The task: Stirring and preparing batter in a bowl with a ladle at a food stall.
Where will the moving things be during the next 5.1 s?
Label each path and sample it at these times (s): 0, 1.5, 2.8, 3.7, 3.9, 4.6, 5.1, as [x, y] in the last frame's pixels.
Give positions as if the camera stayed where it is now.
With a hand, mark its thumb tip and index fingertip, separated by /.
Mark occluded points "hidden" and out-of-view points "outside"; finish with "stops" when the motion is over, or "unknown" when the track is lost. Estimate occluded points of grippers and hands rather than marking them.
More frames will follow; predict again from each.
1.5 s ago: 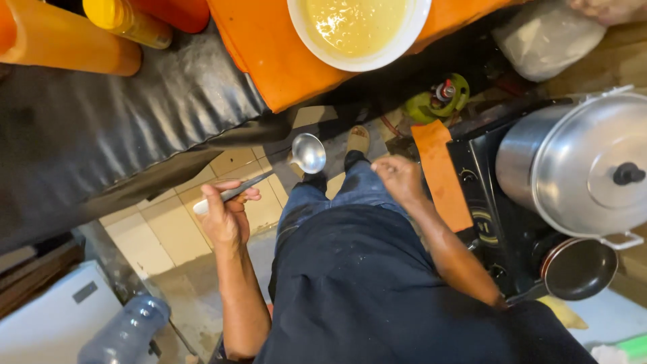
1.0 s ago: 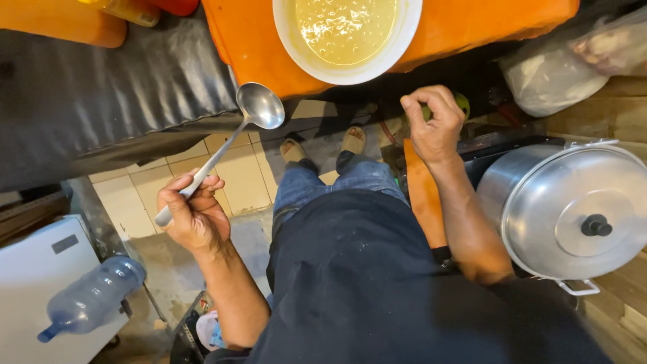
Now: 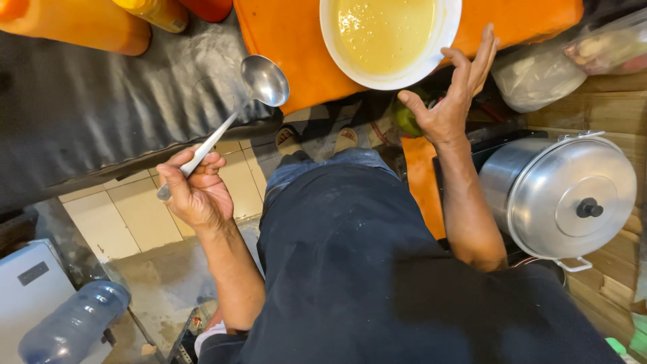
steel ladle: [228, 122] [226, 130] [267, 103] [375, 83] [376, 84] [362, 77] [359, 76]
left hand: [158, 171]/[184, 156] [160, 183]/[186, 164] [229, 169]/[240, 144] [376, 131]/[368, 110] [376, 134]/[367, 113] [355, 124]/[348, 106] [351, 119]/[344, 102]
right hand: [397, 93]/[444, 54] [375, 80]/[403, 42] [435, 67]/[438, 39] [427, 101]/[437, 73] [428, 99]/[437, 71] [428, 90]/[428, 68] [410, 63]/[409, 53]

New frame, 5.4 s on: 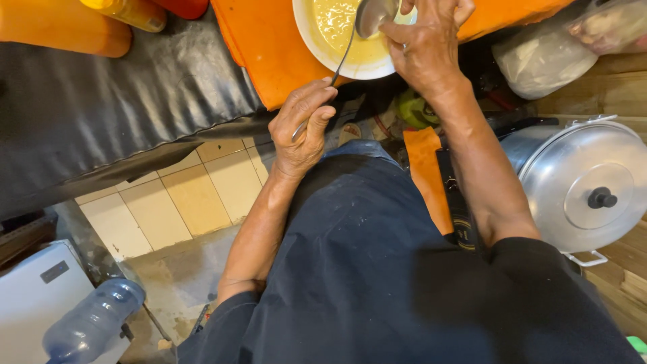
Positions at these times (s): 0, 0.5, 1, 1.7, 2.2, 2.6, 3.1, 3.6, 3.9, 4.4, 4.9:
steel ladle: [342, 63] [339, 60] [333, 60] [348, 76] [349, 78] [337, 71] [338, 69] [319, 62] [305, 49] [332, 45] [320, 60]
small pale lump: hidden hidden hidden hidden hidden [377, 51] [377, 48] [462, 12] [478, 19] [464, 54] [460, 68]
left hand: [337, 106]/[330, 90] [332, 103]/[326, 86] [324, 110]/[317, 93] [345, 130]/[335, 112] [343, 131]/[334, 113] [317, 118]/[315, 103] [321, 118]/[318, 101] [300, 110]/[300, 92] [276, 107]/[279, 84] [331, 113]/[320, 92] [334, 129]/[324, 108]
right hand: [399, 45]/[386, 32] [398, 34]/[390, 29] [414, 34]/[416, 28] [410, 48]/[413, 39] [410, 54]/[413, 46] [400, 67]/[396, 54] [391, 67]/[382, 53] [455, 26]/[460, 16] [480, 25]/[484, 14] [469, 64]/[463, 63] [468, 72]/[443, 53]

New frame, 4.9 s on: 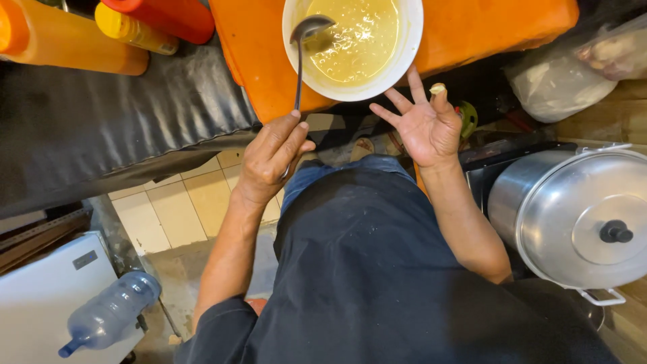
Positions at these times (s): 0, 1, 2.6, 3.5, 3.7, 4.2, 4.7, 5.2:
steel ladle: [300, 79] [264, 36] outside outside outside outside outside outside
small pale lump: [438, 89] [452, 160] hidden hidden hidden hidden hidden hidden
left hand: [314, 142]/[302, 123] [181, 73]/[212, 67] outside outside outside outside outside outside
right hand: [445, 93]/[423, 75] [455, 170]/[451, 163] unknown

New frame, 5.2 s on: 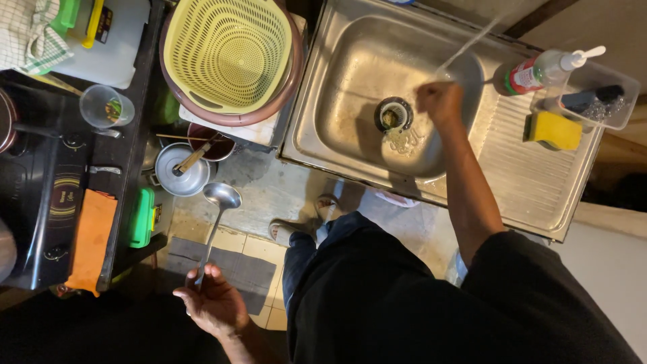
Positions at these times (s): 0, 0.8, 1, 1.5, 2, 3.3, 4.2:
steel ladle: [212, 235] [220, 247] [211, 255] [128, 309] outside [45, 319] [30, 327]
left hand: [173, 295]/[193, 273] [192, 301]/[203, 286] [185, 308]/[200, 289] [114, 363]/[128, 339] outside outside/[37, 355] outside/[25, 360]
right hand: [420, 89]/[416, 91] outside outside [260, 180]/[260, 181] [239, 198]/[255, 196] outside outside

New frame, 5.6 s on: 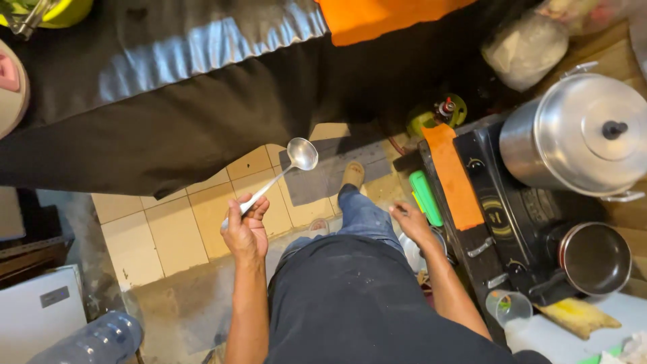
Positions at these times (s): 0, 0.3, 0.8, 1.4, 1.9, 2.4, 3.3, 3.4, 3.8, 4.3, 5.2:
steel ladle: [273, 181] [290, 124] [337, 26] outside outside outside outside outside outside outside outside
left hand: [228, 201]/[246, 197] [242, 149]/[261, 146] [286, 42]/[305, 42] outside outside outside outside outside outside outside outside
right hand: [390, 210]/[395, 203] [411, 116]/[402, 118] outside outside outside outside outside outside outside outside outside

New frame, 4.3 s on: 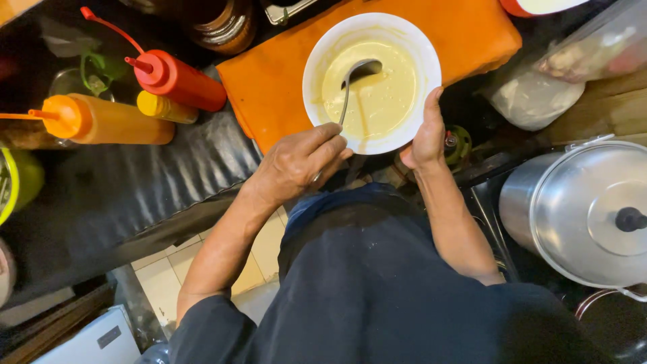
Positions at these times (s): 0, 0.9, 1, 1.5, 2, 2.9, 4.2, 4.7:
steel ladle: [344, 109] [363, 116] [374, 117] [412, 123] [422, 232] outside outside outside
white bowl of batter: [372, 83] [407, 112] [415, 118] [444, 142] [444, 241] outside outside outside
left hand: [348, 155]/[341, 141] [325, 109]/[330, 121] [328, 109]/[333, 117] [363, 91]/[363, 102] [414, 200]/[403, 206] outside outside outside
right hand: [442, 89]/[408, 67] [477, 129]/[441, 104] [485, 133]/[448, 107] [507, 190]/[485, 151] [480, 311]/[476, 262] outside outside outside

